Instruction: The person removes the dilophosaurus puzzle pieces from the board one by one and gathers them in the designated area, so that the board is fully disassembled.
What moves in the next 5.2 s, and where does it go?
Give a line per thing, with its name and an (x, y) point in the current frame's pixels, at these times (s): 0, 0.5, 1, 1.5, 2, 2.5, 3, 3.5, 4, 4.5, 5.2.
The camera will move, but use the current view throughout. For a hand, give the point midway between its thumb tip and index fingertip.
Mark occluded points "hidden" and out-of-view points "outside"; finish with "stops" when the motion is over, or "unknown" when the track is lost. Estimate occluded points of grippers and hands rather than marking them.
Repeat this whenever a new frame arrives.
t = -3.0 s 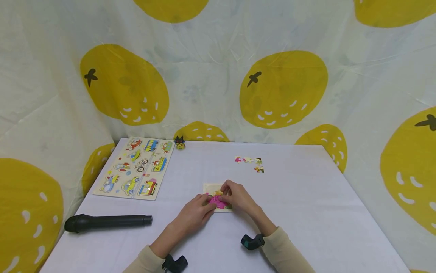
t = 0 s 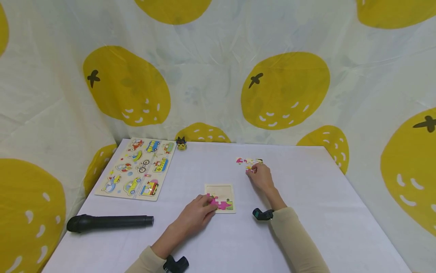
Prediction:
pink and green side puzzle piece: (212, 196) (212, 196) (212, 196) (212, 196) (211, 196) (212, 196) (218, 186) (232, 174) (239, 169) stops
right hand: (254, 171) (254, 171) (241, 174) (223, 188) (217, 197) (218, 196) (225, 185) (240, 172) (247, 167) (246, 170) (243, 170)

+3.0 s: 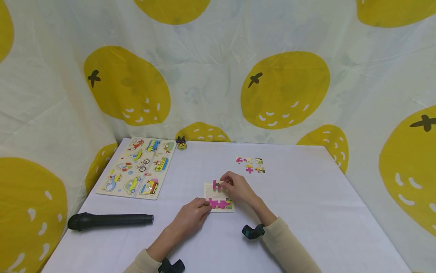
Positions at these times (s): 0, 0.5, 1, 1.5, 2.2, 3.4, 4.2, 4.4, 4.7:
pink and green side puzzle piece: (217, 185) (231, 174) (238, 169) stops
green, cream and pink corner puzzle piece: (229, 204) (229, 204) (229, 204) (229, 204) (229, 204) (229, 204) (229, 202) (230, 200) (240, 192)
right hand: (225, 184) (239, 172) (247, 167) (245, 170) (242, 170) (233, 208) (234, 203) (237, 200) (247, 191)

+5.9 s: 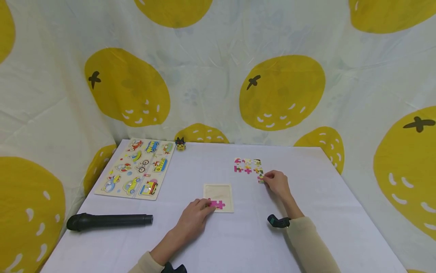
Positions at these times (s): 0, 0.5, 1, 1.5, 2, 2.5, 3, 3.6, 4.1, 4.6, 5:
mostly pink puzzle piece: (220, 205) (220, 205) (220, 205) (220, 205) (219, 204) (221, 200) (236, 185) (249, 178) stops
right hand: (269, 178) (266, 177) (246, 183) (227, 200) (224, 205) (228, 198) (243, 184) (255, 176) (257, 176) (249, 176) (231, 186)

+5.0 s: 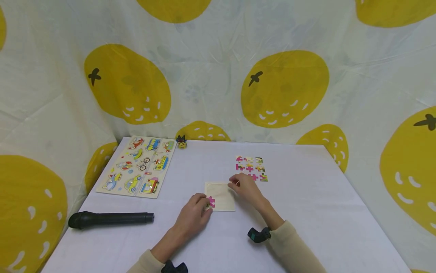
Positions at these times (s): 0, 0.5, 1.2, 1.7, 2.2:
pink and green corner puzzle piece: (211, 202) (211, 202) (211, 201) (218, 195) (235, 181)
right hand: (233, 185) (218, 199) (216, 202) (224, 192) (240, 180)

